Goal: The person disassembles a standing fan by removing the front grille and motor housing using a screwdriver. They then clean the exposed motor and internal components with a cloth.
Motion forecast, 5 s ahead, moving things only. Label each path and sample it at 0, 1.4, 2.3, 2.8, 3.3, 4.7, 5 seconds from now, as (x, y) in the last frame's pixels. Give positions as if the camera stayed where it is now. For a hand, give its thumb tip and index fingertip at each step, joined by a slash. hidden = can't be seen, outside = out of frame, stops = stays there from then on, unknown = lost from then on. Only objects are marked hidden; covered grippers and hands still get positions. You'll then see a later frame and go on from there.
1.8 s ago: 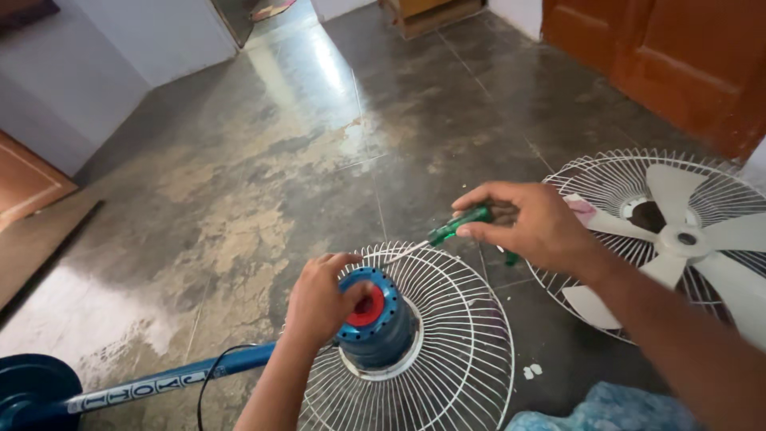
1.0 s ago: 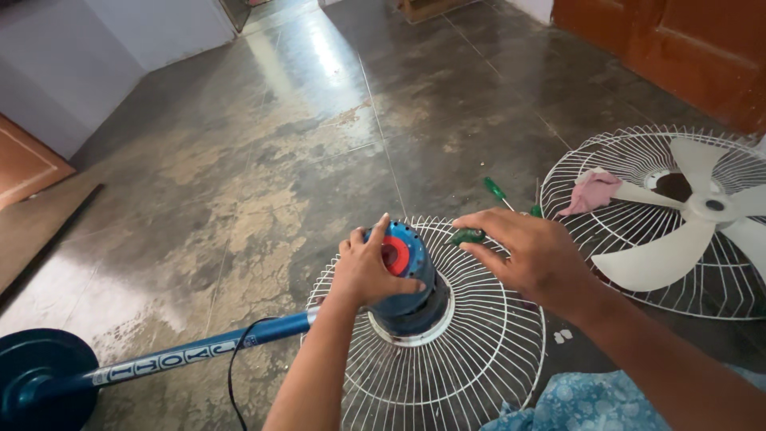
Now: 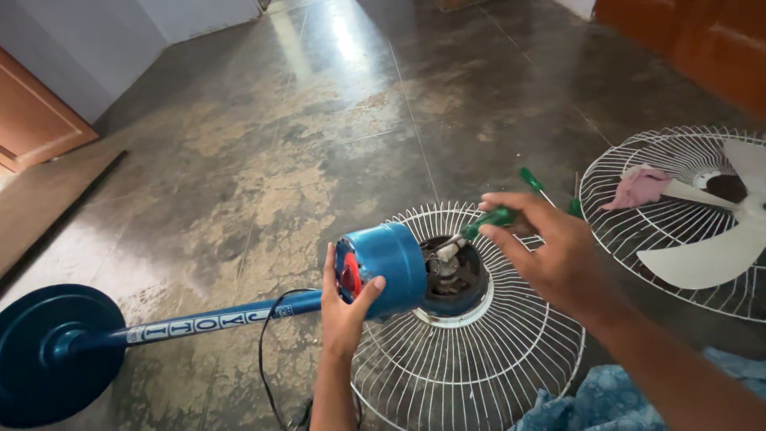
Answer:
green-handled screwdriver: (481, 224) (463, 250) (500, 250) (469, 244) (387, 263) (355, 267) (349, 265)
blue motor housing cover: (381, 271) (371, 295) (390, 308) (377, 312) (399, 308) (386, 311) (386, 312)
left hand: (380, 283)/(332, 246) (318, 293)/(333, 312) (381, 287)/(363, 272) (463, 255)/(459, 236) (370, 272)/(370, 254) (365, 260)/(358, 263) (358, 260)/(350, 271)
right hand: (487, 234)/(489, 199) (478, 243)/(485, 224) (515, 245)/(526, 233) (473, 256)/(477, 230) (463, 251)/(439, 232) (452, 239)/(453, 236) (417, 291)/(419, 280)

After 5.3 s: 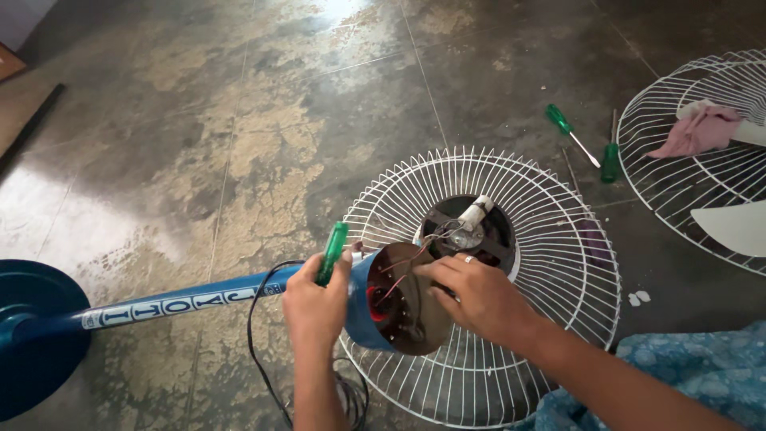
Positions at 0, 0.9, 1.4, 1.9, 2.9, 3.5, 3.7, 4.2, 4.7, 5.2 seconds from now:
green-handled screwdriver: (330, 257) (342, 215) (369, 152) (373, 143) (392, 208) (397, 211) (407, 211) (444, 177) (537, 150) (566, 159)
blue motor housing cover: (395, 299) (390, 253) (395, 204) (393, 200) (379, 195) stops
left hand: (346, 252)/(334, 257) (396, 229)/(333, 217) (412, 187)/(351, 159) (413, 168)/(357, 161) (370, 221)/(371, 218) (329, 280)/(330, 279) (329, 283)/(326, 295) (340, 270)/(343, 288) (378, 217)/(351, 219) (368, 219)/(330, 187)
right hand: (433, 293)/(419, 269) (466, 222)/(465, 189) (468, 234)/(464, 204) (469, 231)/(464, 203) (385, 221)/(377, 206) (405, 206)/(403, 192) (416, 202)/(414, 190) (454, 167)/(453, 153) (541, 147)/(553, 133) (568, 161)/(579, 146)

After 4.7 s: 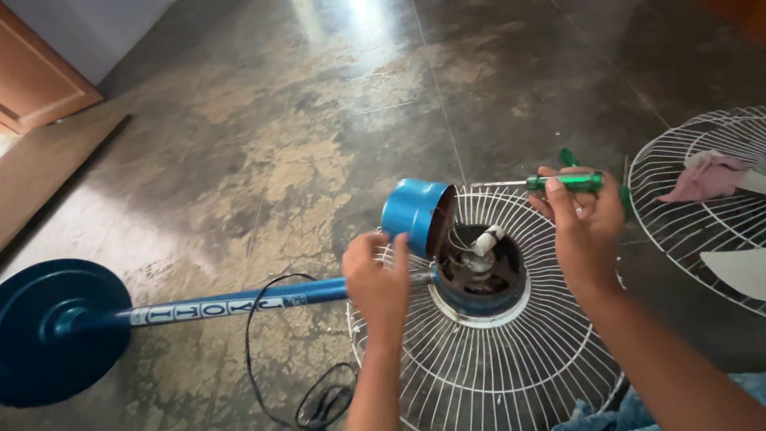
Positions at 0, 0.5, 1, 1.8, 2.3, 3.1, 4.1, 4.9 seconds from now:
green-handled screwdriver: (548, 183) (569, 199) (565, 201) (482, 220) (414, 258) (427, 271) (405, 336) (405, 336)
left hand: (404, 238)/(381, 238) (394, 242)/(361, 211) (386, 243)/(363, 208) (456, 245)/(444, 199) (415, 280)/(398, 261) (429, 282)/(402, 258) (487, 254)/(475, 228) (496, 255)/(482, 236)
right hand: (553, 183)/(565, 172) (578, 196)/(589, 184) (579, 197)/(589, 184) (493, 222)/(493, 209) (506, 244)/(498, 226) (493, 236)/(499, 232) (503, 216)/(499, 237) (491, 236)/(496, 241)

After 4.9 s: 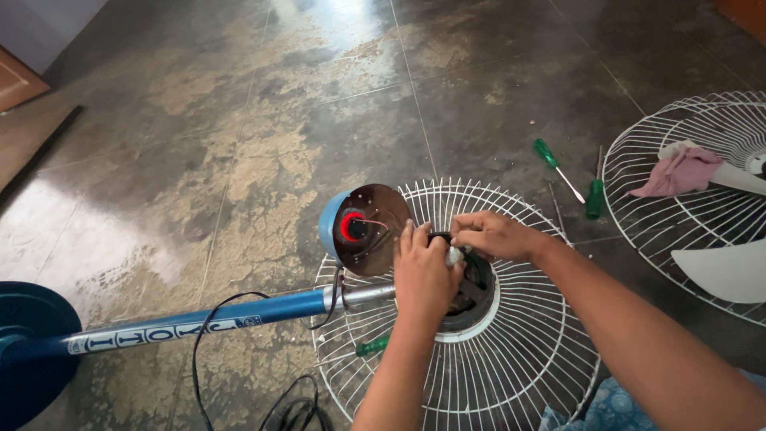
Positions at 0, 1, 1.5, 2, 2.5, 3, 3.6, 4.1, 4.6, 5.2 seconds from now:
left hand: (460, 262)/(445, 242) (459, 265)/(444, 247) (458, 267)/(442, 251) (458, 266)/(443, 250) (458, 263)/(446, 251) (457, 250)/(451, 240) (460, 252)/(462, 241) (460, 252)/(465, 240) (378, 280)/(374, 275) (390, 289)/(387, 281)
right hand: (455, 241)/(460, 247) (468, 245)/(469, 253) (478, 257)/(475, 254) (464, 243)/(476, 252) (463, 236)/(475, 225) (465, 254)/(457, 232) (465, 261)/(460, 238) (464, 262)/(460, 236) (468, 259)/(477, 254) (459, 299)/(455, 276)

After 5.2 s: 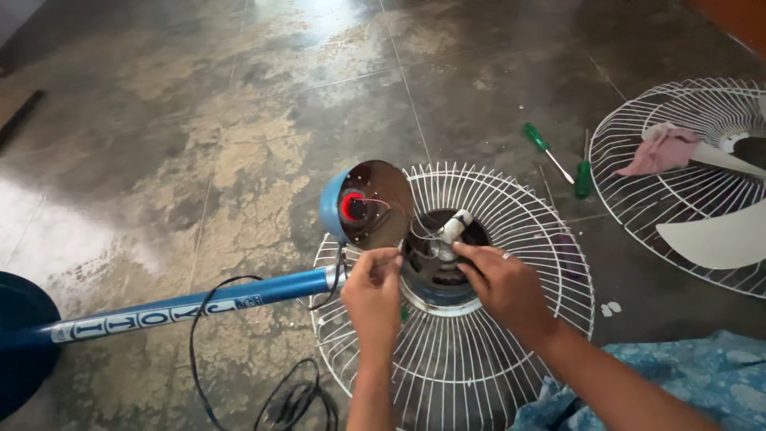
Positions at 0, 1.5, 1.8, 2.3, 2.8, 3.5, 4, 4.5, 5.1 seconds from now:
pink cloth: (661, 151) (661, 151) (661, 151) (661, 151) (661, 151) (638, 117) (659, 122) (720, 172) (613, 210)
left hand: (395, 260)/(393, 253) (426, 260)/(424, 249) (426, 256)/(425, 247) (420, 265)/(425, 243) (455, 222)/(453, 213) (592, 163)/(588, 142) (624, 147)/(648, 96) (694, 98)/(707, 80) (534, 217)/(522, 187)
right hand: (461, 267)/(457, 245) (471, 242)/(448, 209) (471, 234)/(454, 217) (468, 231)/(450, 211) (541, 177)/(548, 147) (625, 150)/(639, 123) (651, 134)/(661, 106) outside/(734, 101) (642, 185)/(649, 202)

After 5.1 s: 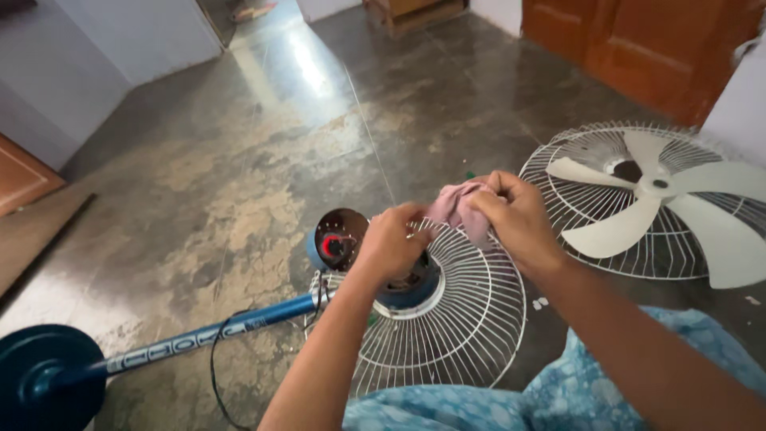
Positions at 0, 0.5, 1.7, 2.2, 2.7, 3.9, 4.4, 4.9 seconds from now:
pink cloth: (462, 208) (442, 246) (417, 260) (397, 270) (394, 269) hidden (389, 254) (373, 272)
left hand: (429, 222)/(422, 205) (393, 279)/(387, 273) (406, 302)/(402, 295) (384, 279)/(378, 280) (387, 281)/(382, 275) (347, 266)/(368, 259) (352, 255)/(382, 246) (348, 247)/(364, 235)
right hand: (474, 192)/(483, 202) (437, 244)/(444, 230) (436, 293)/(417, 270) (406, 298)/(402, 283) (413, 279)/(406, 273) (381, 306)/(354, 265) (400, 266)/(367, 258) (388, 268)/(351, 243)

